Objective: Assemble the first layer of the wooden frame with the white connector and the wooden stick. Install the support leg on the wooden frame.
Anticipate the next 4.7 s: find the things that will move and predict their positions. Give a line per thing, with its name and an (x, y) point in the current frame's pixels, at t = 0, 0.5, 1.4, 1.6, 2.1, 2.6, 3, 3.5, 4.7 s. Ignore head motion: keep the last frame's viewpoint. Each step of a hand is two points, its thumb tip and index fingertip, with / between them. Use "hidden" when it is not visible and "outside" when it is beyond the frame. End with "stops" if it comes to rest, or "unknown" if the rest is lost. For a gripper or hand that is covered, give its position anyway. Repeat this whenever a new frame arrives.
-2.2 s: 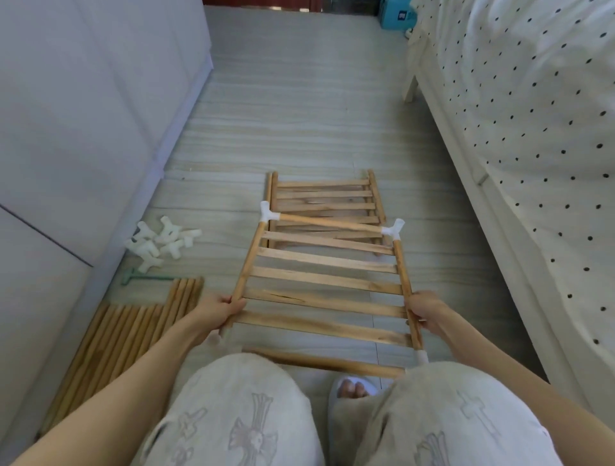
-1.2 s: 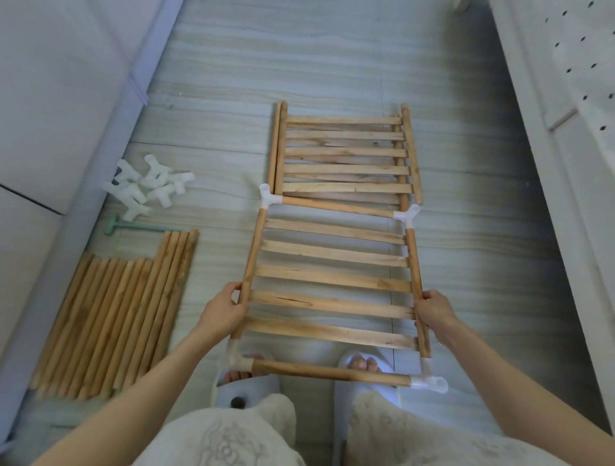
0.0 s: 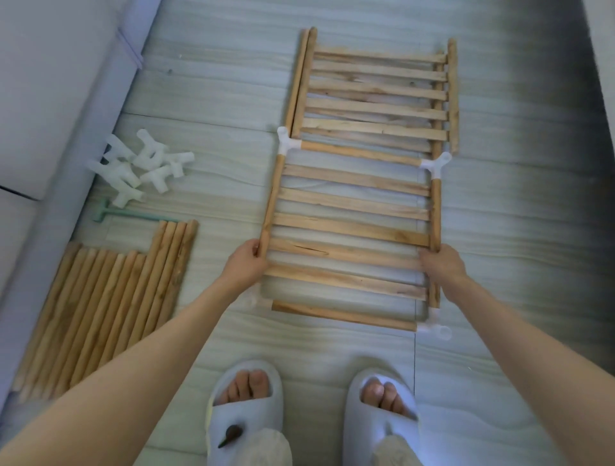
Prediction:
round wooden stick: hidden hidden hidden hidden hidden (185, 217) (358, 156) (519, 106) (504, 103)
round wooden stick: hidden hidden hidden hidden (93, 223) (189, 219) (282, 170) (240, 77) (256, 69)
round wooden stick: hidden hidden hidden hidden hidden hidden (269, 167) (230, 90) (243, 74)
round wooden stick: hidden hidden hidden hidden (97, 258) (177, 223) (265, 175) (230, 102) (240, 90)
left hand: (264, 256)/(270, 247) (122, 303)/(120, 280) (96, 298)/(59, 283) (109, 297)/(65, 279) (108, 261)/(94, 256) (205, 192)/(209, 195) (288, 144)/(287, 154) (249, 76)/(243, 66) (264, 77)/(260, 66)
right hand: (421, 251)/(427, 252) (236, 285)/(230, 261) (214, 323)/(204, 277) (218, 323)/(205, 278) (209, 319)/(204, 280) (204, 241)/(203, 246) (344, 186)/(348, 188) (477, 112)/(474, 120) (470, 121)/(469, 131)

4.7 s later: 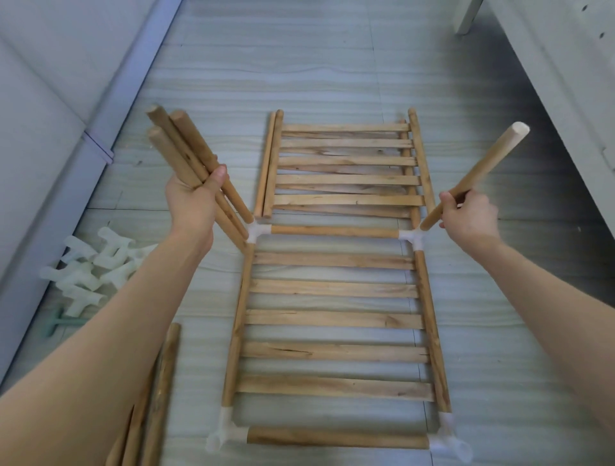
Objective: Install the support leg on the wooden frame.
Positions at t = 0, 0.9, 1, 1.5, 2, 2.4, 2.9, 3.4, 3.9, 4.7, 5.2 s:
round wooden stick: (475, 177) (473, 182) (474, 172) (464, 166) stops
round wooden stick: (213, 167) (218, 172) (225, 160) (219, 162) stops
round wooden stick: (200, 173) (207, 183) (214, 172) (192, 204) (298, 296) (556, 413) outside outside outside outside outside
round wooden stick: (198, 188) (208, 202) (214, 190) (193, 218) (269, 313) (166, 404) (132, 432) (130, 443) (138, 456) (137, 452) (158, 448)
left hand: (222, 173)/(218, 162) (226, 181)/(224, 173) (232, 170)/(228, 163) (213, 193)/(209, 185) (310, 299)/(323, 276) (184, 367)/(193, 361) (150, 395)/(156, 390) (147, 405)/(156, 402) (154, 420)/(162, 416) (155, 414)/(165, 412) (178, 417)/(189, 411)
right hand: (444, 191)/(444, 199) (442, 197)/(441, 204) (443, 187)/(441, 194) (398, 244)/(390, 241) (323, 370)/(331, 373) (441, 429)/(440, 421) (487, 442)/(489, 448) (472, 460)/(469, 445) (469, 456)/(470, 445) (462, 453)/(463, 437) (467, 441)/(468, 462)

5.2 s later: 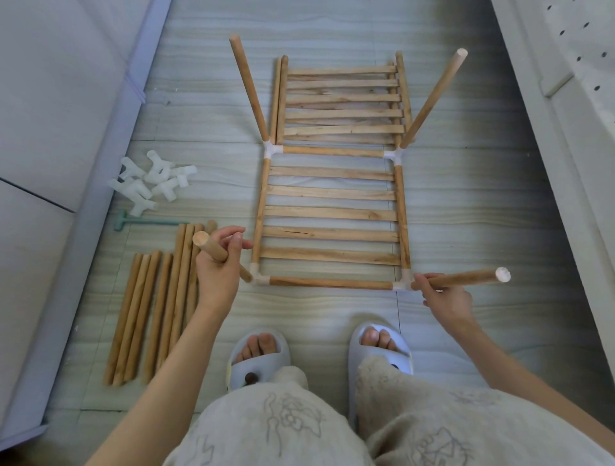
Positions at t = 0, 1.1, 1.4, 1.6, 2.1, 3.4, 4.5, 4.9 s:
slatted wooden frame with white corner connectors: (332, 213) (331, 206) (332, 217) (335, 206) (336, 183) stops
round wooden stick: (460, 280) (456, 272) (460, 281) (459, 263) (454, 226) stops
round wooden stick: (224, 258) (225, 269) (223, 274) (227, 251) (236, 216) stops
white plastic connector: hidden hidden hidden hidden hidden (131, 204) (154, 201) (150, 195)
left hand: (237, 234)/(244, 230) (247, 269)/(245, 264) (246, 277)/(248, 272) (246, 257)/(249, 251) (252, 226)/(251, 222) (153, 305)/(154, 290) (149, 200)/(149, 197) (161, 198)/(157, 177)
right hand: (416, 273)/(415, 283) (416, 272)/(422, 282) (419, 281)/(427, 291) (419, 270)/(420, 282) (419, 240)/(416, 247) (224, 274)/(229, 259) (222, 280)/(225, 261) (241, 218)/(246, 227)

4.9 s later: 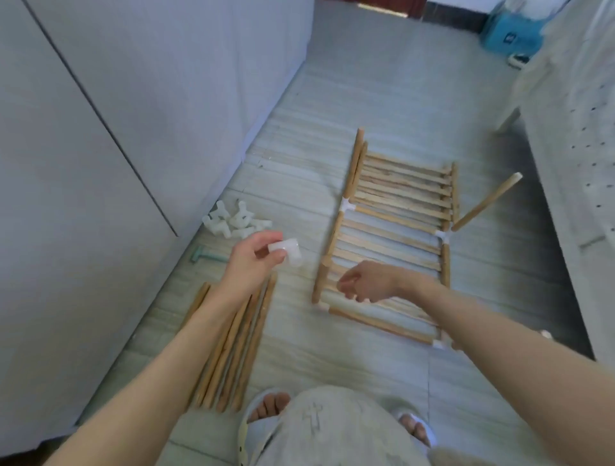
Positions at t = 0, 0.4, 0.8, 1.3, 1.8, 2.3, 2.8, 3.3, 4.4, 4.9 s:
white plastic connector: (285, 251) (350, 238) (370, 228) (347, 244) (340, 250) (334, 255) (335, 255) stops
left hand: (284, 253)/(283, 235) (346, 237)/(347, 223) (352, 210)/(375, 201) (341, 241)/(341, 231) (323, 256)/(333, 244) (323, 269)/(326, 254) (330, 241)/(350, 254) (324, 246)/(340, 258) (328, 278)/(330, 281) (331, 276)/(334, 273)
right hand: (337, 283)/(333, 290) (358, 257)/(349, 236) (380, 205)/(373, 210) (357, 246)/(358, 237) (347, 257)/(341, 246) (342, 264)/(336, 252) (343, 265)/(335, 254) (344, 263)/(331, 258) (327, 266)/(328, 256) (329, 270)/(344, 275)

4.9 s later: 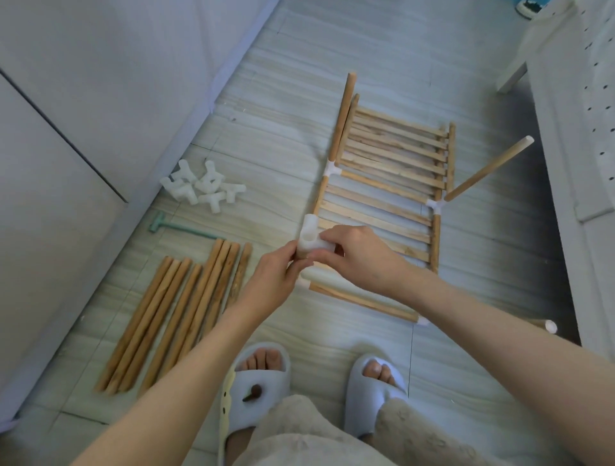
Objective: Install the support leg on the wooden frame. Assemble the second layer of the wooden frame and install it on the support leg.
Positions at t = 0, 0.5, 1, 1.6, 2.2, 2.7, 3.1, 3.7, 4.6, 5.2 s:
white plastic connector: (310, 239) (314, 233) (316, 249) (316, 244) (313, 251) (319, 250) stops
slatted wooden panel: (400, 146) (400, 146) (400, 146) (400, 146) (400, 146) (400, 146) (400, 146) (400, 146) (400, 145) (431, 93)
left hand: (309, 256)/(313, 253) (305, 249)/(305, 248) (308, 259)/(307, 258) (309, 255)/(309, 256) (311, 266)/(314, 261) (230, 317)/(231, 300) (231, 312)/(231, 282) (269, 263)/(269, 231) (282, 253)/(291, 208) (292, 225)/(292, 201)
right hand: (307, 251)/(325, 258) (310, 243)/(328, 255) (310, 262)/(322, 265) (309, 259)/(324, 260) (310, 266)/(333, 272) (303, 299)/(307, 307) (307, 337)/(305, 312) (350, 245)/(350, 257) (366, 165)/(370, 159) (386, 83)/(393, 79)

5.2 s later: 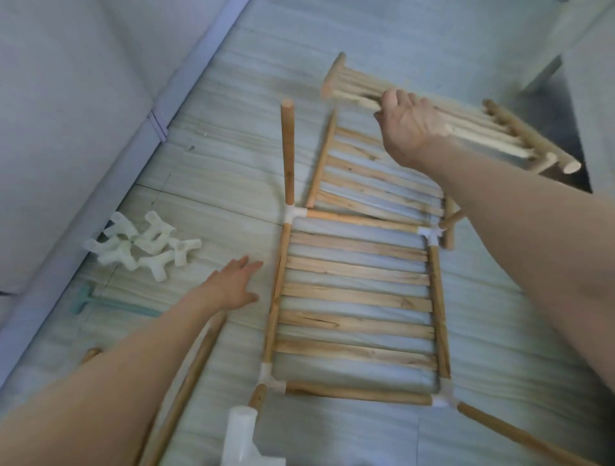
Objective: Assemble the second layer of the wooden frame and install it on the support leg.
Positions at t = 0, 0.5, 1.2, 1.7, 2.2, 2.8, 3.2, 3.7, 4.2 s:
slatted wooden panel: (442, 115) hidden hidden hidden hidden hidden outside (497, 277) (464, 271)
left hand: (258, 293)/(260, 256) outside/(187, 78) unknown
right hand: (378, 106)/(388, 97) (591, 206)/(493, 182) unknown

